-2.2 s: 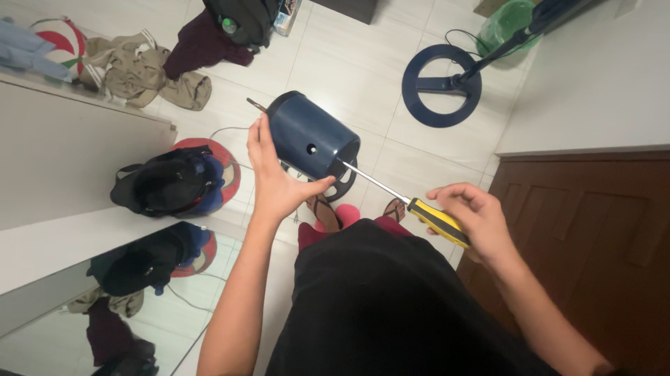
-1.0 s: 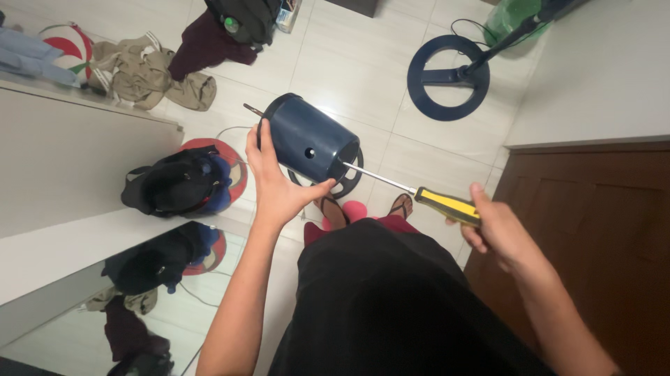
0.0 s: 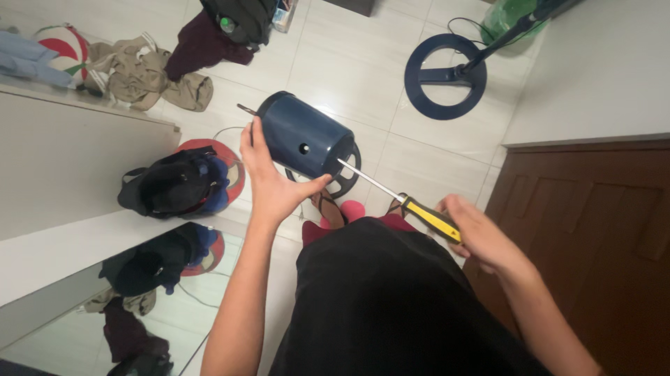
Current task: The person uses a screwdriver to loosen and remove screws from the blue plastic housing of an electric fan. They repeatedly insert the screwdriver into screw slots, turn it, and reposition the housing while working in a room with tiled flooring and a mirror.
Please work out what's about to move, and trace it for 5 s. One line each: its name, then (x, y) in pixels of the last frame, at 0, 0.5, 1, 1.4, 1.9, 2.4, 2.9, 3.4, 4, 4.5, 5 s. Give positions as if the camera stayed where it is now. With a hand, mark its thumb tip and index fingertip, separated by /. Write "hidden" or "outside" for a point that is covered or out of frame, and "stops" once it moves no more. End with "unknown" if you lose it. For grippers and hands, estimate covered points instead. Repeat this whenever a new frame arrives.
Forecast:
right hand: (446, 198)/(436, 220) (427, 216)/(424, 210) (433, 193)/(428, 195) (413, 219)/(420, 199) (421, 219)/(426, 201) (418, 217)/(424, 195) (419, 212)/(423, 193) (419, 208)/(416, 200) (417, 216)/(417, 203) (420, 194)/(411, 204) (423, 205)/(415, 200)

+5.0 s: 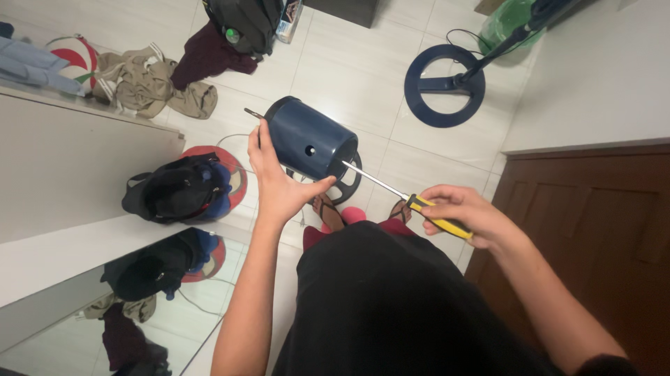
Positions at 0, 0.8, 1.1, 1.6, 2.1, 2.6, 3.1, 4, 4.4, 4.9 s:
right hand: (426, 208)/(418, 203) (427, 189)/(427, 185) (423, 208)/(427, 192) (421, 204)/(424, 193) (415, 205)/(421, 192) (415, 221)/(420, 193) (417, 207)/(424, 189) (426, 184)/(424, 183) (418, 195)/(413, 199) (421, 186)/(410, 206)

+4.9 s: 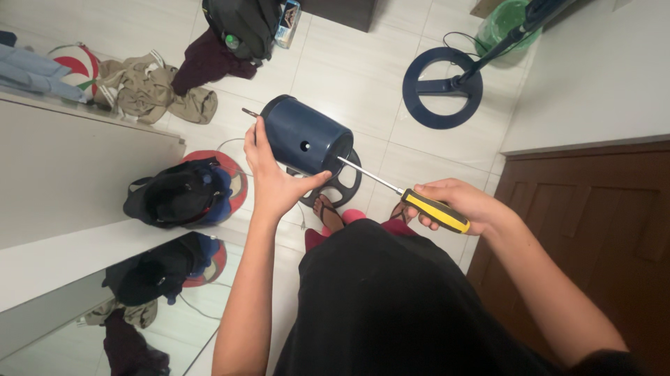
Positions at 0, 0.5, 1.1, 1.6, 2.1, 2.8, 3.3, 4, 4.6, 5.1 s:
yellow and black screwdriver: (408, 196) (411, 198) (419, 180) (413, 180) (415, 177) (410, 180) (420, 175) (429, 163) (430, 161) (389, 165)
blue fan motor housing: (306, 136) (306, 136) (310, 136) (292, 132) (285, 148) (290, 147) (290, 149) (293, 148) (290, 145) (273, 135)
left hand: (329, 175)/(255, 116) (327, 175)/(253, 116) (330, 177)/(256, 116) (312, 168)/(231, 125) (313, 176)/(223, 142) (319, 174)/(229, 139) (318, 176)/(234, 140) (321, 175)/(238, 139) (315, 175)/(235, 138) (300, 171)/(215, 122)
right hand: (418, 185)/(408, 205) (420, 188)/(408, 205) (416, 209)/(419, 178) (426, 206)/(434, 189) (445, 189)/(453, 179) (432, 200)/(450, 186) (434, 197)/(454, 180) (445, 187)/(447, 173) (456, 192)/(458, 164) (437, 158)/(433, 170)

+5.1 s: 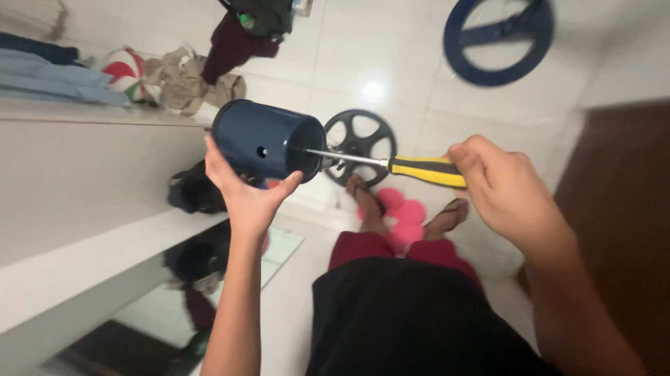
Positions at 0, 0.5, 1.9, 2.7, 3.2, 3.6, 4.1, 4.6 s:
yellow and black screwdriver: (396, 166) (393, 169) (399, 165) (403, 177) (413, 163) (402, 167) (398, 176) (411, 187)
blue fan motor housing: (267, 142) (261, 146) (261, 150) (262, 152) (261, 153) (259, 156) (261, 155) (265, 158)
left hand: (299, 178)/(206, 136) (301, 177)/(204, 142) (305, 179)/(207, 144) (308, 182)/(210, 145) (308, 181)/(210, 143) (307, 181)/(203, 150) (306, 189)/(210, 145) (308, 196)/(213, 143)
right hand: (453, 154)/(454, 167) (426, 188)/(438, 159) (415, 159)/(425, 163) (411, 169)/(415, 174) (420, 160)/(423, 162) (409, 175)/(416, 160) (396, 193)/(407, 169) (410, 181)/(417, 193)

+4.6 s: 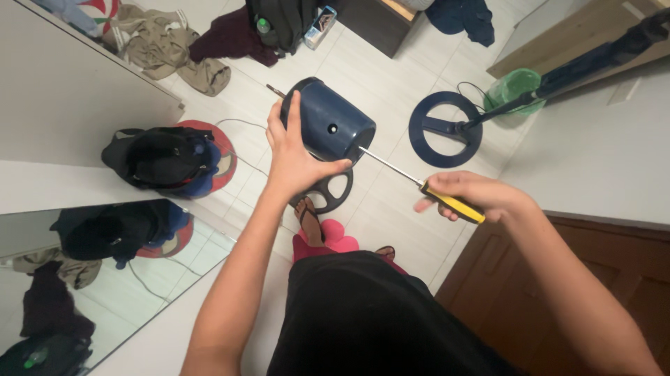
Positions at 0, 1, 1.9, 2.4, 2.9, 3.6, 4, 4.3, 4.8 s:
yellow and black screwdriver: (426, 188) (418, 192) (417, 190) (423, 186) (421, 190) (410, 209) (415, 197) (416, 187) (418, 184)
left hand: (347, 167)/(292, 90) (348, 164)/(291, 89) (351, 164)/(294, 88) (350, 160)/(292, 88) (349, 156)/(290, 84) (327, 152)/(268, 87) (331, 149)/(263, 88) (331, 152)/(263, 92) (336, 152)/(267, 92)
right hand: (431, 182)/(426, 195) (420, 201)/(419, 192) (416, 193)/(412, 190) (428, 175)/(408, 186) (427, 180)/(407, 190) (406, 232)/(415, 199) (422, 217)/(428, 205) (421, 208)/(424, 196) (424, 207)/(426, 194)

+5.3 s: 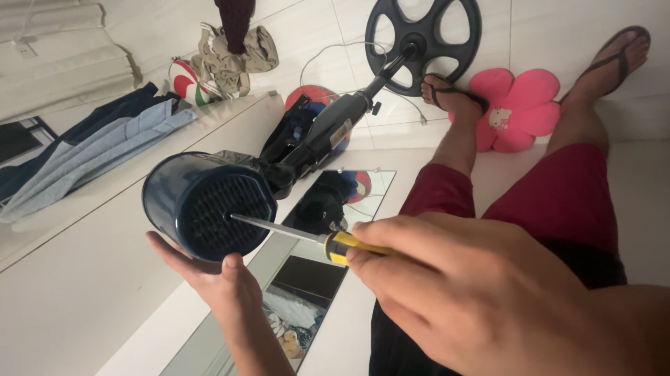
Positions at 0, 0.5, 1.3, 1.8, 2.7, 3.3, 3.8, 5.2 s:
yellow and black screwdriver: (335, 247) (319, 235) (325, 240) (301, 242) (173, 315) (266, 218) (296, 219) (237, 240)
blue fan motor housing: (208, 207) (210, 207) (205, 207) (196, 208) (106, 249) stops
left hand: (231, 259)/(152, 230) (235, 257)/(150, 230) (233, 257)/(147, 229) (233, 249)/(146, 234) (244, 245)/(275, 211) (212, 201)/(230, 165) (204, 202)/(224, 157) (206, 188)/(220, 152)
right hand: (370, 292)/(361, 263) (376, 312)/(346, 253) (368, 284)/(356, 261) (340, 284)/(314, 209) (202, 343)/(169, 320) (315, 279)/(334, 211) (345, 260)/(363, 211) (311, 308)/(248, 234)

